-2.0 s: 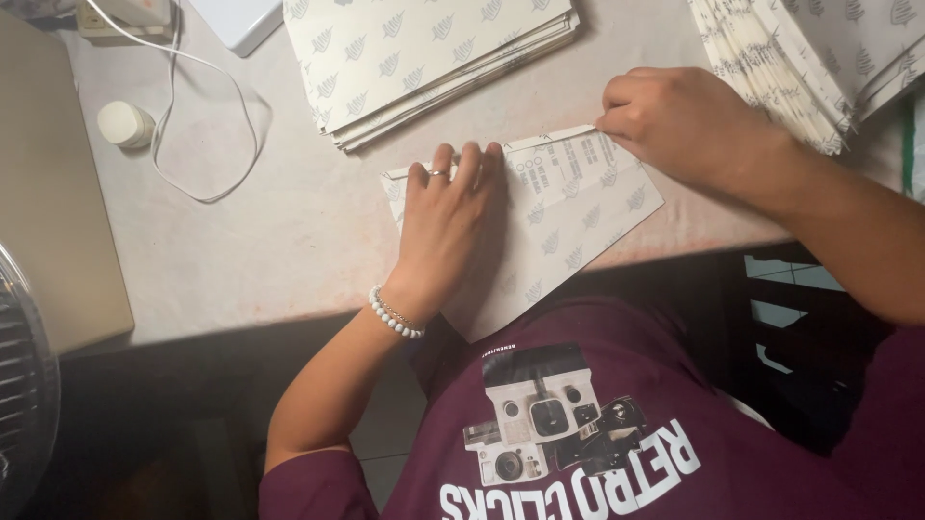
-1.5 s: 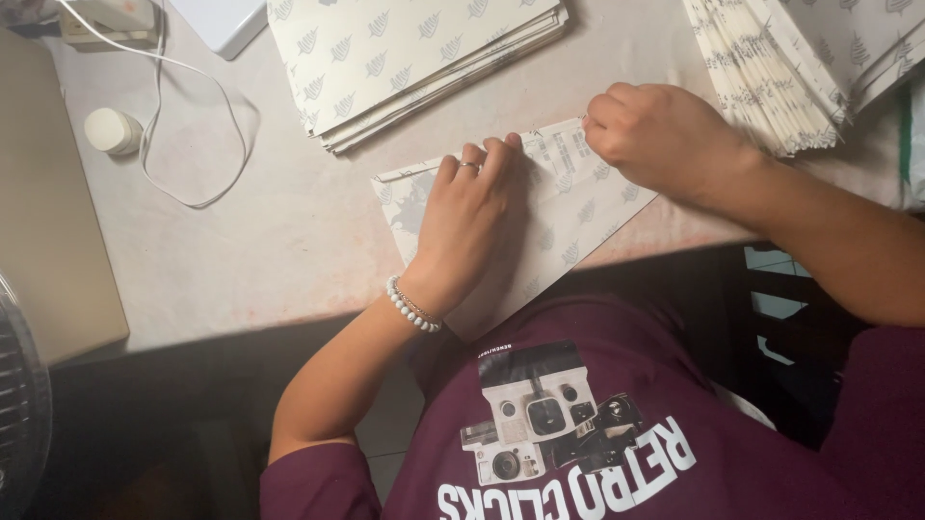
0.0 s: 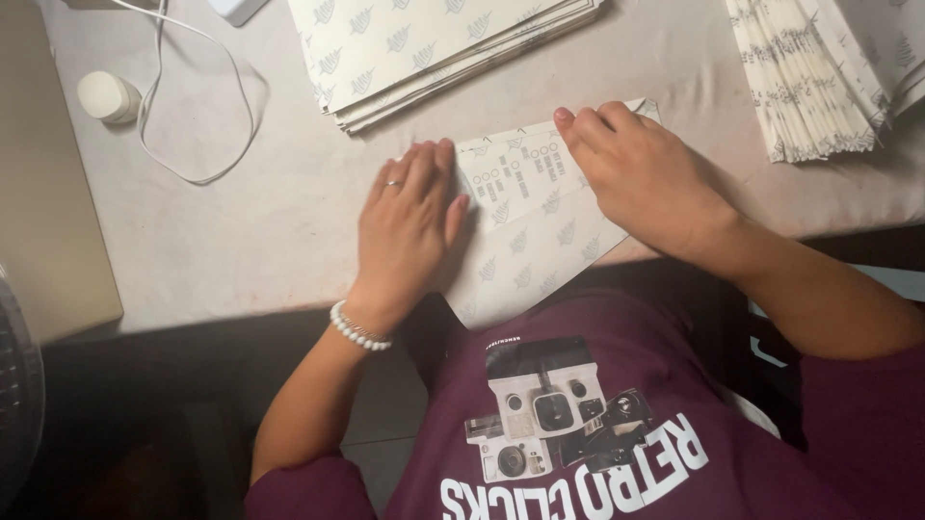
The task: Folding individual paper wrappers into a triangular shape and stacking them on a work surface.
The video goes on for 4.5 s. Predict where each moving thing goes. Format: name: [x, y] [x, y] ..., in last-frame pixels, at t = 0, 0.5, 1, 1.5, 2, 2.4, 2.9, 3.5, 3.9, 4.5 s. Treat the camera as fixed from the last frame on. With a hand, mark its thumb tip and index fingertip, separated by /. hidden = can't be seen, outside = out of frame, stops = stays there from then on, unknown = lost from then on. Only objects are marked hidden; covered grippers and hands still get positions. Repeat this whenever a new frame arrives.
leaf-printed paper wrapper: [520, 212] [514, 217] [522, 218] [537, 217] [585, 88] [578, 107] [586, 191] [555, 140] [575, 140] [588, 155]
left hand: [468, 195]/[449, 144] [448, 207]/[425, 152] [448, 205]/[427, 149] [519, 177]/[529, 118] [473, 144]/[481, 127] [483, 158]/[488, 161] [413, 207]/[371, 132] [400, 175]/[405, 169] [432, 222]/[440, 220] [446, 232]/[447, 234]
right hand: [592, 150]/[577, 138] [645, 140]/[581, 112] [742, 116]/[685, 80] [691, 164]/[697, 112] [691, 152]/outside [567, 133]/outside [627, 139]/[463, 61] [495, 249]/[489, 221] [495, 272]/[495, 231] [501, 244]/[493, 226]

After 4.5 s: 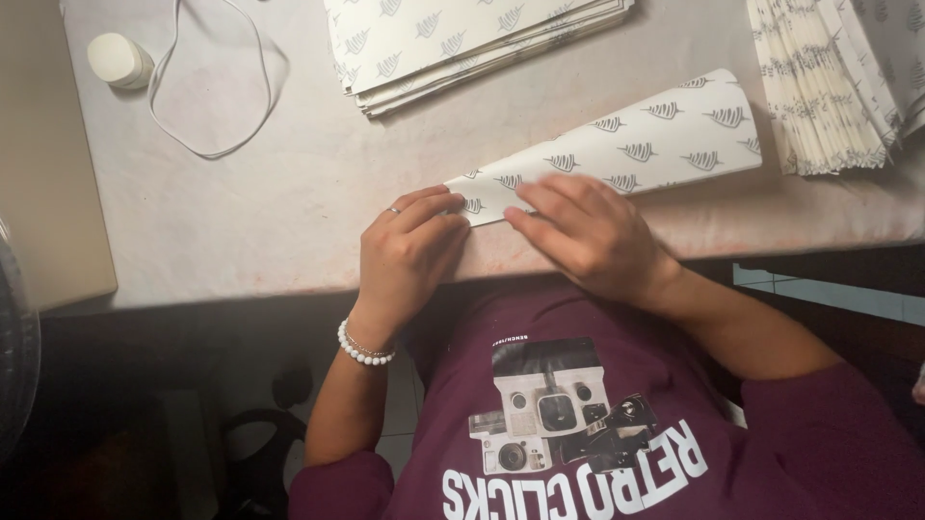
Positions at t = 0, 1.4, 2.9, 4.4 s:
leaf-printed paper wrapper: [614, 152] [602, 150] [600, 155] [586, 159]
left hand: [465, 221]/[465, 223] [470, 228]/[491, 214] [474, 222]/[481, 221] [492, 229]/[511, 219]
right hand: [520, 235]/[513, 217] [527, 217]/[523, 207] [591, 208]/[584, 184] [653, 188]/[650, 193]

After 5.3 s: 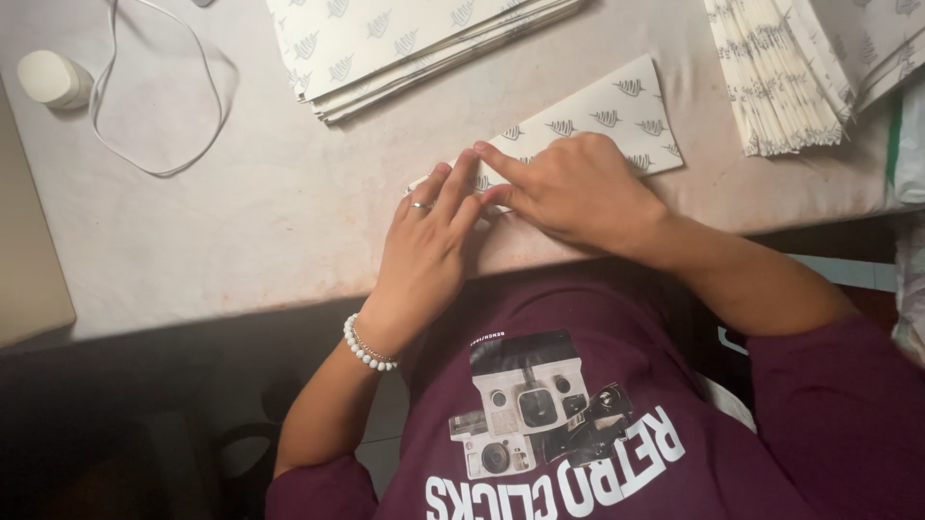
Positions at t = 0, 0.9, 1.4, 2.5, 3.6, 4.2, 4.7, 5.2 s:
leaf-printed paper wrapper: [556, 133] [550, 150] [552, 150] [549, 157] [555, 141] [557, 155] [665, 88] outside
left hand: [459, 222]/[477, 210] [469, 227]/[477, 223] [468, 229]/[491, 214] [463, 228]/[483, 204] [476, 231]/[503, 212] [455, 239]/[505, 216] [427, 223]/[403, 187] [424, 219]/[392, 178]
right hand: [493, 196]/[481, 150] [576, 195]/[575, 179] [609, 182]/[611, 183] [577, 126]/[576, 104] [530, 182]/[512, 126] [567, 127]/[557, 77] unknown

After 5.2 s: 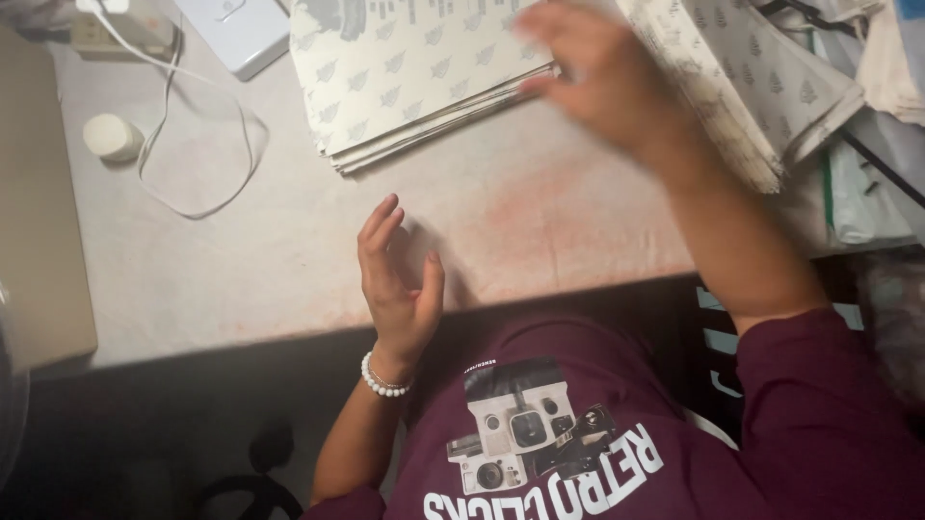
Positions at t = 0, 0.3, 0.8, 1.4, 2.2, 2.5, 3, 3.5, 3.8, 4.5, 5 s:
leaf-printed paper wrapper: [422, 51] [411, 44] [424, 20] [420, 18] [441, 27] [438, 35] [406, 36] [438, 78] [467, 116] [517, 190] [509, 211]
left hand: [426, 250]/[400, 214] [335, 165]/[307, 121] [466, 111]/[415, 88] [391, 67]/[377, 78] [405, 54]/[393, 97] [414, 81]/[406, 102] [417, 78]/[395, 85] [405, 94]/[393, 77] [361, 85]/[394, 102] [438, 218]/[440, 196] [379, 215]/[385, 198]
right hand: [521, 90]/[517, 20] [459, 107]/[451, 110] [454, 52]/[468, 49] [446, 79]/[438, 73] [467, 29]/[525, 44] [467, 36]/[518, 41] [450, 68]/[465, 56] unknown

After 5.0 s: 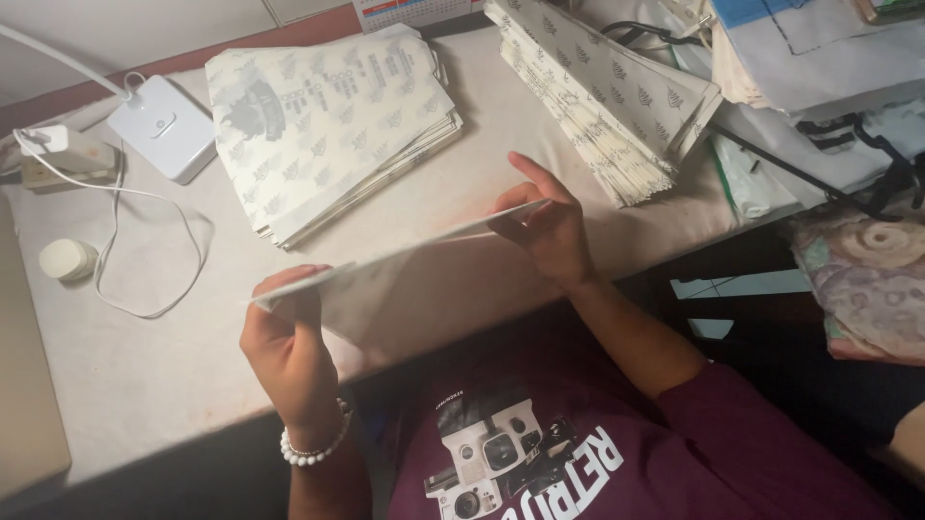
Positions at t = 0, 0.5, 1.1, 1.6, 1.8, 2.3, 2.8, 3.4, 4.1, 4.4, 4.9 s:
leaf-printed paper wrapper: [397, 267] [392, 257] [389, 242] [409, 243] [409, 232] [417, 225] [413, 235] [416, 235] [413, 231] [394, 238] [394, 254]
left hand: [307, 287]/[312, 271] [300, 271]/[306, 272] [292, 283]/[297, 280] [291, 283]/[300, 266] [289, 290]/[304, 273] [299, 284]/[308, 271] [296, 292]/[311, 282] [301, 290]/[316, 285] [315, 284]/[314, 274] [314, 286]/[312, 275] [326, 306]/[331, 301]
right hand: [489, 226]/[518, 152] [501, 221]/[549, 147] [510, 214]/[534, 157] [505, 220]/[544, 151] [512, 211]/[551, 146] [507, 217]/[545, 150] [502, 218]/[540, 148] [500, 212]/[533, 143] [490, 196]/[511, 139] [405, 205]/[398, 194] [400, 217]/[406, 216]

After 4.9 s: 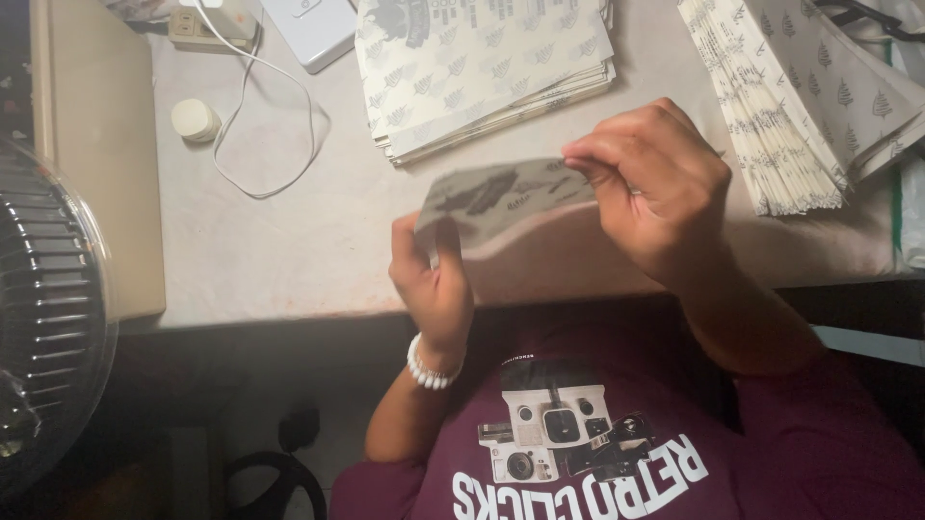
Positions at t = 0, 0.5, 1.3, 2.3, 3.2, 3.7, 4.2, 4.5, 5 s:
leaf-printed paper wrapper: [538, 191] [542, 248] [546, 247] [539, 246] [556, 236] stops
left hand: [444, 226]/[447, 223] [444, 185]/[448, 167] [429, 188]/[435, 199] [423, 201]/[425, 203] [474, 220]/[490, 176] [471, 223]/[492, 177] [470, 225]/[494, 178] [470, 224]/[499, 181] [502, 208]/[520, 172]
right hand: [567, 150]/[575, 151] [513, 169]/[515, 170] [524, 170]/[521, 171] [502, 187]/[527, 187] [607, 155]/[590, 153] [629, 148]/[599, 153] [633, 161]/[565, 165] [624, 162]/[557, 165] [627, 168]/[577, 159]

